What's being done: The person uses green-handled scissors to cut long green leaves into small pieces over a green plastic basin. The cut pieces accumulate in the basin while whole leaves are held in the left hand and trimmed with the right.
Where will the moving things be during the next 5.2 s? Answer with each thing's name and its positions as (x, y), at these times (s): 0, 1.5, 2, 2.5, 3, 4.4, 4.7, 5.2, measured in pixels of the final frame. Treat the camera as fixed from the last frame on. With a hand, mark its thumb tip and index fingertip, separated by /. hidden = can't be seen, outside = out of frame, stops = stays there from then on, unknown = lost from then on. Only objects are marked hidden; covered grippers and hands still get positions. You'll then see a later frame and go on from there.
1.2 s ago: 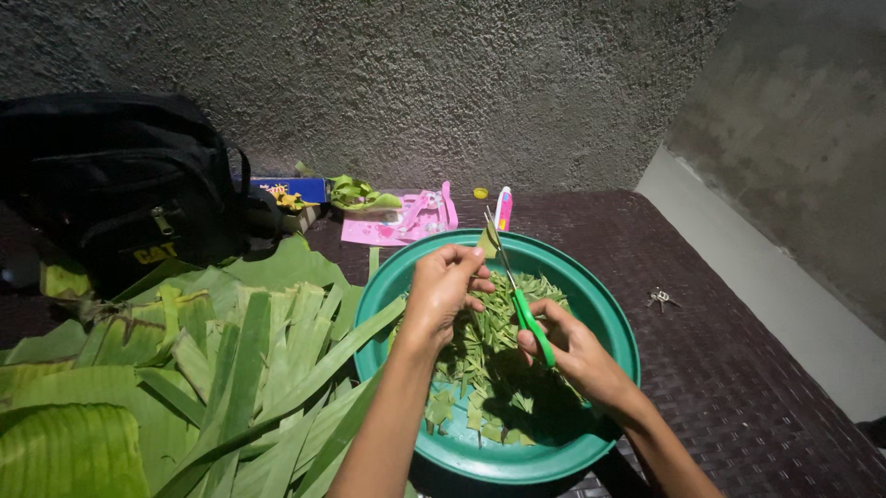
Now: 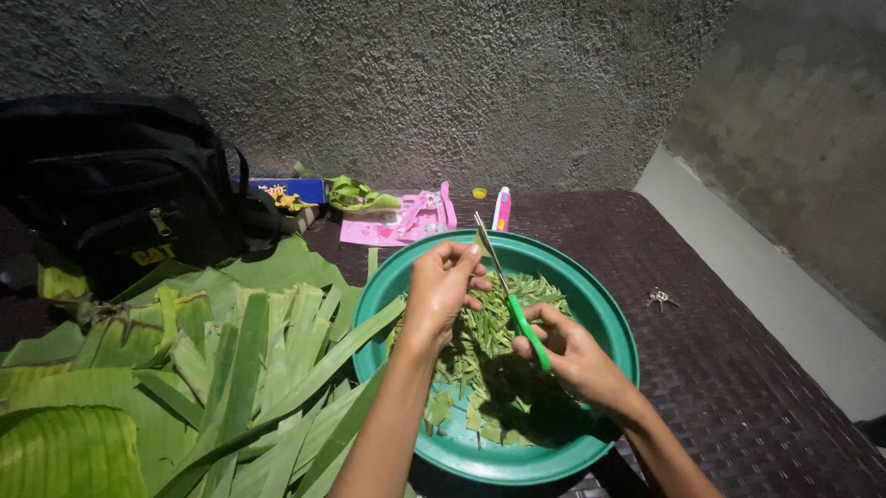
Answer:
green-handled scissors: (512, 299) (509, 302) (510, 301) (511, 301) (504, 300) (527, 278) (523, 281) (521, 284)
long green leaf strip: hidden hidden hidden hidden hidden (461, 262) (461, 246) (486, 243)
left hand: (476, 248)/(480, 257) (476, 245)/(478, 253) (468, 244)/(473, 252) (462, 248)/(462, 251) (378, 318)/(370, 300) (467, 241)/(473, 248) (466, 248)/(452, 248) (485, 263)/(476, 251)
right hand: (517, 346)/(512, 330) (514, 348)/(516, 334) (516, 347)/(515, 330) (521, 346)/(517, 328) (510, 344)/(514, 331) (531, 315)/(520, 312) (526, 319)/(519, 319) (527, 323)/(520, 321)

